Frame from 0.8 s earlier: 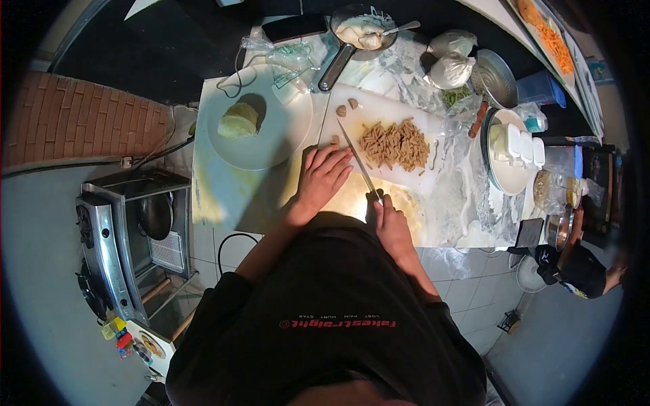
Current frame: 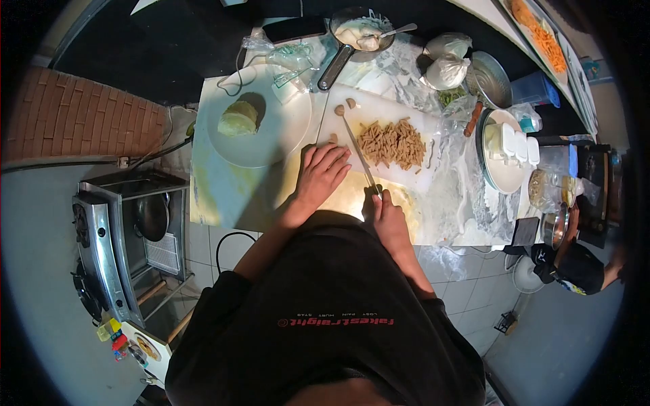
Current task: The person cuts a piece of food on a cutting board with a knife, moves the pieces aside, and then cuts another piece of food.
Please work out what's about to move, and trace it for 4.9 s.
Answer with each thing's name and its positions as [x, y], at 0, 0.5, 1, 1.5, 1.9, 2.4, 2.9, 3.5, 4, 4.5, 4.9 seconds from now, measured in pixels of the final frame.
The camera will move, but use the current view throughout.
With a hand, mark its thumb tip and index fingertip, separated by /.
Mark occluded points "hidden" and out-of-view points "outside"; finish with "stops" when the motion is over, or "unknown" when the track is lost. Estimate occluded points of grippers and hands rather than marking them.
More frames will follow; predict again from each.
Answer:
left hand: [347, 168]/[348, 153] [350, 170]/[346, 156] [351, 172]/[346, 156] [352, 171]/[347, 156] [350, 169]/[348, 156] [350, 169]/[346, 157] [350, 170]/[346, 157] [349, 170]/[346, 157] [349, 157]/[348, 154] [331, 145]/[328, 131] [341, 140]/[342, 133]
right hand: [374, 197]/[381, 195] [371, 200]/[378, 200] [369, 201]/[374, 200] [368, 200]/[375, 197] [367, 200]/[374, 199] [365, 193]/[375, 191] [370, 200]/[378, 199] [367, 199]/[373, 198] [375, 198]/[379, 199] [376, 202]/[380, 200] [380, 212]/[383, 212]

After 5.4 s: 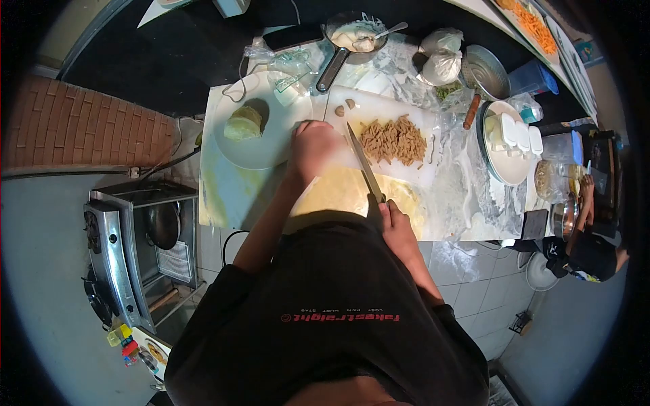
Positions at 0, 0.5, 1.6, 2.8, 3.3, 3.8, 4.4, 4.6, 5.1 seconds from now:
left hand: [335, 144]/[334, 141] [342, 157]/[341, 141] [346, 165]/[347, 150] stops
right hand: [381, 204]/[385, 205] [372, 193]/[376, 191] [372, 197]/[377, 198] [373, 197]/[381, 196] [374, 199]/[381, 200] [372, 195]/[381, 195] stops

